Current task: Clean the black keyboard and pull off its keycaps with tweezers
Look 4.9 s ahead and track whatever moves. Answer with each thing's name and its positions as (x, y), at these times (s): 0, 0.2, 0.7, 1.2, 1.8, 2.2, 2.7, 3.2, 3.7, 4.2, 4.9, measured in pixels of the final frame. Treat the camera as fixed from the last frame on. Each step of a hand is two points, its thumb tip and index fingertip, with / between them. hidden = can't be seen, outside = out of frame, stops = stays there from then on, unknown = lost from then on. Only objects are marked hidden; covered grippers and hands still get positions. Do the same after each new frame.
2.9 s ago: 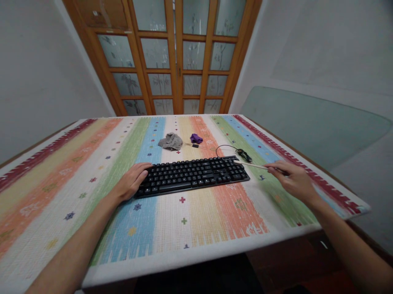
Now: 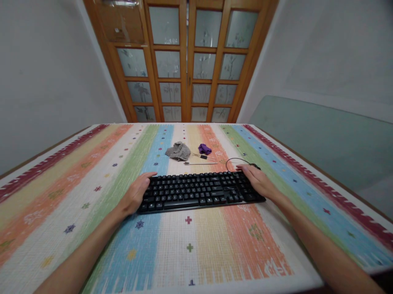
black keyboard: (199, 191) (200, 190) (199, 193) (198, 192) (189, 196) stops
purple cleaning gel: (204, 149) (204, 149) (204, 149) (204, 149) (202, 148) (199, 146) (157, 172) (149, 179) (154, 169) (149, 181) (158, 177)
left hand: (148, 179)/(157, 174) (146, 176)/(156, 174) (145, 177)/(154, 174) (146, 177)/(156, 175) (136, 171)/(153, 171) (135, 170)/(153, 171) (131, 167)/(142, 165) (134, 168)/(144, 167) (134, 168)/(146, 167) (134, 168)/(146, 168) (138, 172)/(153, 174)
right hand: (242, 167)/(234, 170) (245, 169)/(236, 170) (248, 170)/(239, 173) (231, 163)/(228, 166) (200, 150)/(202, 148) (199, 147)/(199, 146) (157, 174)/(153, 170) (153, 178)/(152, 180) (155, 173)/(155, 172) (153, 181)/(151, 182) (164, 177)/(159, 177)

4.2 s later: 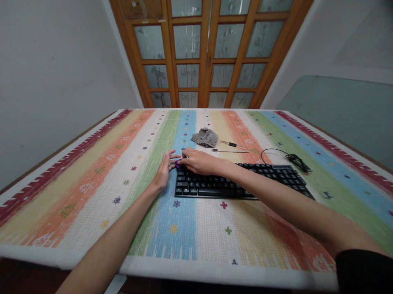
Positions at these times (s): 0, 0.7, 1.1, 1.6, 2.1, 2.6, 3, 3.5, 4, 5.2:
purple cleaning gel: (179, 165) (189, 162) (190, 161) (194, 163) (199, 159) (200, 162) (204, 155) (206, 162) (212, 161) (226, 161)
left hand: (167, 150)/(176, 152) (173, 154)/(184, 158) (175, 156)/(185, 160) (181, 161)/(189, 163) (184, 164)/(193, 165) (183, 165)/(193, 164) (183, 165)/(191, 164) (182, 164)/(188, 161) stops
right hand: (184, 165)/(180, 166) (195, 162)/(189, 162) (195, 166)/(191, 166) (200, 163)/(194, 164) (201, 158)/(200, 160) (205, 165)/(200, 166) (208, 155)/(204, 157) (208, 164)/(208, 166) (218, 166)/(212, 167) (232, 163)/(224, 164)

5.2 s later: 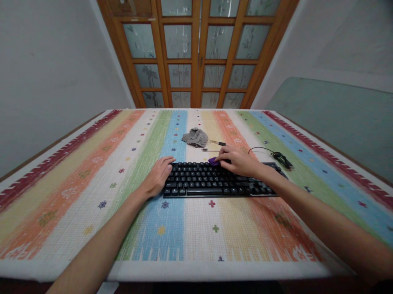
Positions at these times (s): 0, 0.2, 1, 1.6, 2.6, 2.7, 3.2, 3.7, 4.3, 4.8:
purple cleaning gel: (214, 161) (215, 162) (229, 157) (233, 161) (243, 161) (244, 162) (249, 162) (254, 162) (208, 161) (169, 166)
left hand: (170, 165)/(176, 161) (170, 165)/(176, 161) (171, 166)/(177, 162) (171, 166)/(177, 162) (172, 166)/(177, 162) (172, 167)/(177, 162) (172, 167)/(177, 163) (171, 166)/(177, 162) (160, 157)/(173, 158) (158, 155)/(173, 158)
right hand: (220, 162)/(213, 164) (221, 163)/(214, 165) (235, 160)/(225, 160) (240, 163)/(230, 163) (248, 164)/(240, 164) (249, 164)/(241, 165) (253, 162)/(248, 165) (258, 162)/(253, 165) (209, 159)/(203, 158) (171, 173)/(172, 174)

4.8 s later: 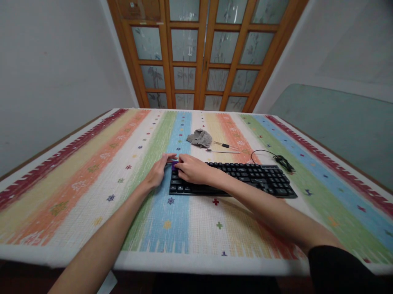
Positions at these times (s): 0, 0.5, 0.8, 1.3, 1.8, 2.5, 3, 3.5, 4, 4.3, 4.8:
purple cleaning gel: (175, 164) (180, 166) (182, 163) (188, 165) (193, 165) (199, 167) (205, 166) (211, 166) (219, 164) (220, 167) (226, 168)
left hand: (165, 153)/(178, 156) (167, 153)/(179, 157) (170, 156)/(180, 159) (173, 159)/(183, 167) (177, 164)/(186, 167) stops
right hand: (177, 171)/(177, 172) (183, 170)/(183, 171) (186, 166)/(185, 168) (193, 167)/(189, 168) (198, 167)/(193, 168) (205, 166)/(201, 169) (210, 167)/(206, 168) (217, 170)/(212, 172) (225, 167)/(218, 167) (226, 172)/(220, 172) (232, 170)/(225, 172)

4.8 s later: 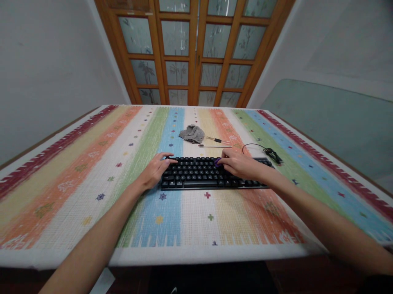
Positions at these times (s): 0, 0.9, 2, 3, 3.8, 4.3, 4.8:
purple cleaning gel: (217, 163) (225, 161) (242, 156) (249, 161) (260, 156) (259, 160) (263, 161)
right hand: (223, 164)/(216, 166) (230, 165)/(224, 166) (245, 156)/(237, 157) (252, 159)/(245, 162) (262, 157)/(255, 158) (263, 162)/(256, 162) (267, 164)/(259, 165)

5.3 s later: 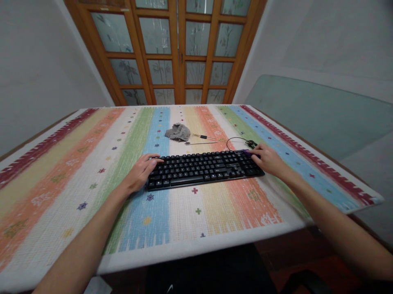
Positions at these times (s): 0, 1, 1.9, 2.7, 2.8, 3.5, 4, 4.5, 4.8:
purple cleaning gel: (249, 152) (249, 151) (244, 151) (205, 151) (190, 155) (155, 167) (161, 167) (171, 166) (176, 165)
left hand: (155, 162)/(164, 163) (154, 161)/(164, 163) (153, 161)/(164, 163) (149, 158)/(155, 148) (148, 157)/(155, 149) (148, 157)/(156, 149) (152, 158)/(160, 155) (151, 159)/(162, 159) (154, 161)/(165, 163)
right hand: (251, 154)/(245, 154) (247, 152)/(244, 153) (239, 153)/(238, 153) (204, 153)/(198, 151) (191, 159)/(185, 158) (158, 170)/(160, 171) (167, 169)/(163, 171) (175, 169)/(172, 172) (180, 168)/(178, 171)

